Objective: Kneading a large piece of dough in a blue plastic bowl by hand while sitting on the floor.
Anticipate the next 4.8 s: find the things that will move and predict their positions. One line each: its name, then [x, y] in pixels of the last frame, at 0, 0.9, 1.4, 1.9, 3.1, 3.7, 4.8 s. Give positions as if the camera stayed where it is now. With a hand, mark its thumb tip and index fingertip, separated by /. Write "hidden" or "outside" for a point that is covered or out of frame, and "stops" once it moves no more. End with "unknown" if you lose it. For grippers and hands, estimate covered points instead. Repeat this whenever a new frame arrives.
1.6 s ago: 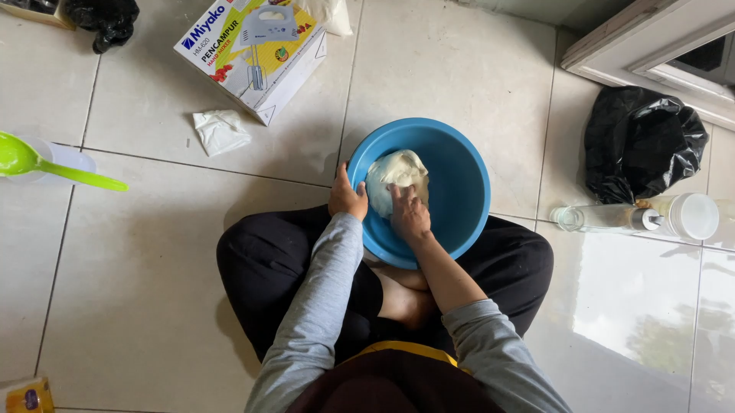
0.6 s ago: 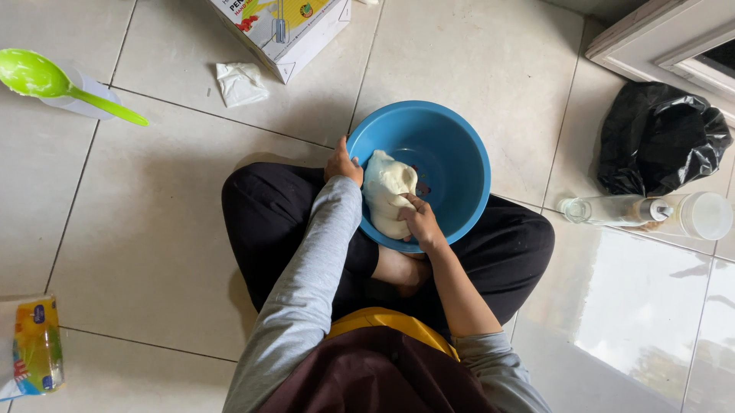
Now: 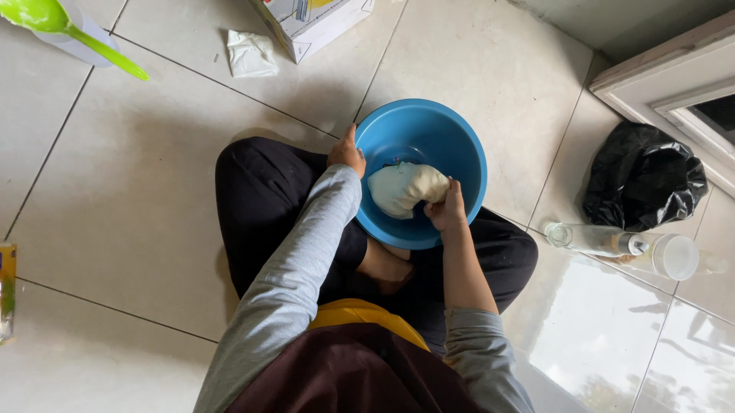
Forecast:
ball of white dough: [408, 187] [391, 189] [380, 194] [389, 190] [387, 200] [390, 180] [389, 198]
blue plastic bowl: [418, 173] [410, 180] [412, 179] [414, 181] [414, 188] [416, 182] [416, 190]
left hand: [357, 148]/[352, 126] [355, 155]/[351, 136] [355, 159]/[350, 142] [356, 163]/[353, 146] [358, 168]/[350, 150] [359, 166]/[352, 148] [360, 171]/[355, 154]
right hand: [450, 176]/[435, 180] [412, 148]/[405, 161] [373, 215]/[382, 203] [394, 200]/[399, 173] [378, 218]/[379, 207] [395, 155]/[399, 150] [366, 175]/[374, 173]

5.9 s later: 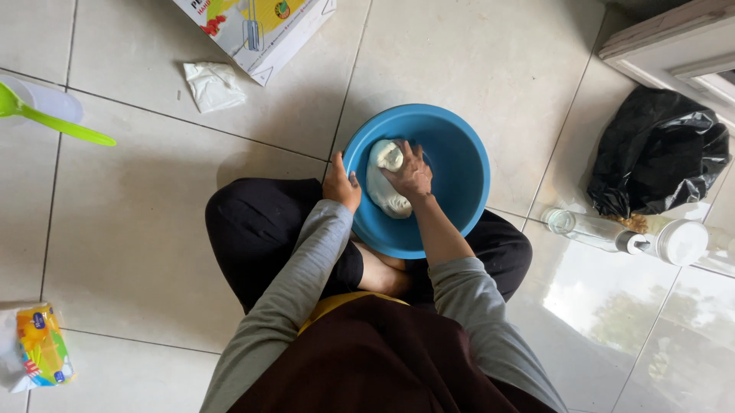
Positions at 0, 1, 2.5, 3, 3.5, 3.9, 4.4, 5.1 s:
ball of white dough: [388, 178] [397, 217] [393, 173] [412, 176] [405, 182] [390, 199] [396, 182] [410, 175]
right hand: [380, 171]/[394, 142] [405, 220]/[410, 206] [376, 207]/[369, 200] [430, 176]/[431, 165] [416, 149]/[427, 153] [369, 222]/[372, 203] [369, 183]/[368, 167] [394, 158]/[396, 147]

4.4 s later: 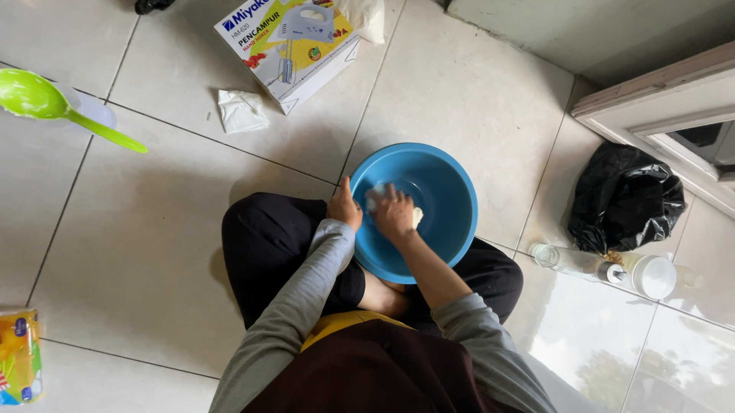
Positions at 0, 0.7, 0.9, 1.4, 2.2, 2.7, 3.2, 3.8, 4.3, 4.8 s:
ball of white dough: [395, 212] [408, 207] [398, 217] [398, 213] [403, 221] [388, 208] [395, 235] [388, 228] [384, 215] [386, 209]
right hand: [370, 213]/[370, 197] [393, 192]/[395, 182] [376, 235]/[375, 215] [389, 195]/[401, 178] [392, 218]/[407, 199] [375, 190]/[387, 178] [392, 249]/[395, 233] [395, 237]/[400, 227] [384, 205]/[384, 196] [386, 196]/[382, 189]

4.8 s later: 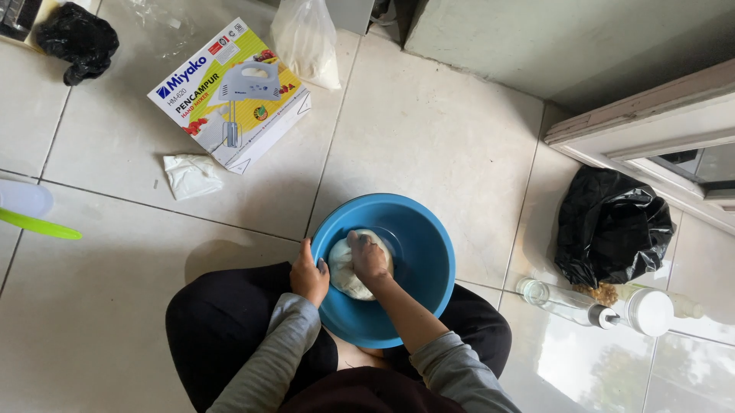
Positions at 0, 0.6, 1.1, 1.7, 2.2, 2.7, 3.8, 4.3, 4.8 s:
ball of white dough: [358, 265] [357, 260] [364, 257] [371, 262] [372, 288] [374, 260] [378, 303] [369, 296] [368, 295]
blue plastic bowl: [382, 270] [381, 266] [389, 262] [397, 258] [395, 259] [397, 264] [399, 261] [396, 255] [397, 253]
left hand: [319, 260]/[309, 241] [318, 254]/[309, 235] [331, 238]/[324, 216] [338, 236]/[330, 211] [334, 242]/[317, 222] [337, 247]/[320, 225] [333, 247]/[322, 224] [329, 240]/[313, 218] [331, 239]/[315, 218]
right hand: [358, 251]/[352, 244] [363, 250]/[353, 231] [372, 244]/[363, 232] [377, 261]/[371, 240] [374, 301]/[371, 286] [394, 227]/[398, 220] [372, 313]/[391, 297] [359, 311]/[376, 267] [361, 311]/[378, 268]

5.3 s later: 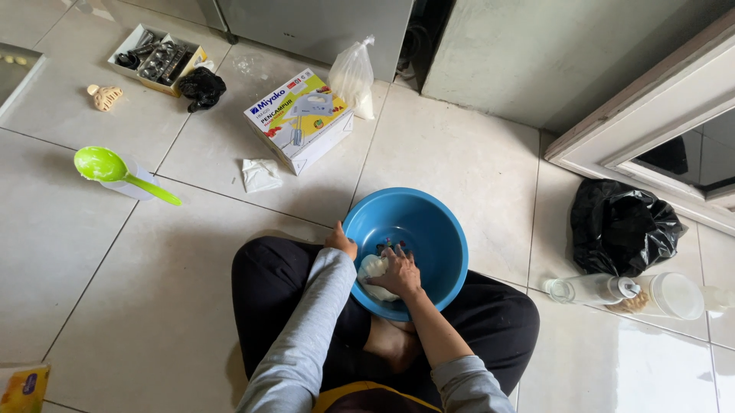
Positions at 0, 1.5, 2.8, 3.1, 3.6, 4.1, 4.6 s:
ball of white dough: [380, 278] [427, 255] [380, 251] [381, 252] [388, 256] [385, 259] [380, 259]
left hand: [348, 239]/[338, 223] [347, 236]/[338, 219] [358, 203]/[349, 217] [362, 208]/[347, 216] [356, 231]/[345, 218] [347, 230]/[336, 217] [346, 226]/[336, 214]
right hand: [365, 282]/[383, 257] [459, 262]/[451, 240] [370, 233]/[375, 248] [372, 234]/[375, 245] [376, 243]/[381, 244] [395, 283]/[385, 276] [422, 243]/[420, 245]

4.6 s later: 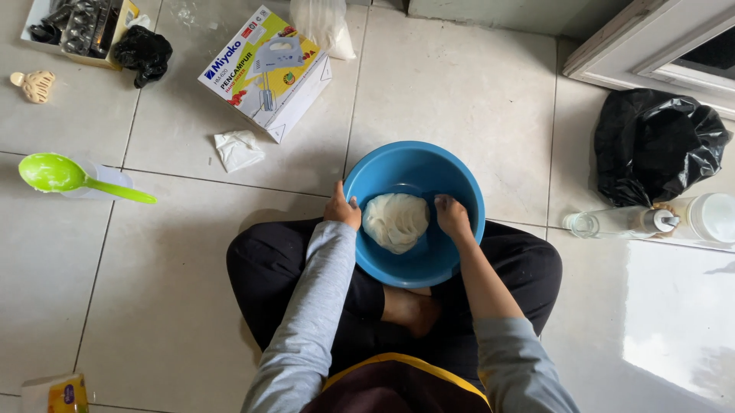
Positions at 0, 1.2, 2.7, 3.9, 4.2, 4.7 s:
ball of white dough: [395, 221] [388, 244] [426, 205] [395, 233] [394, 248] [438, 229]
right hand: [439, 199]/[436, 200] [386, 270]/[403, 260] [423, 222]/[452, 208] [372, 247]/[374, 216] [388, 267]/[389, 246] [467, 247]/[484, 230]

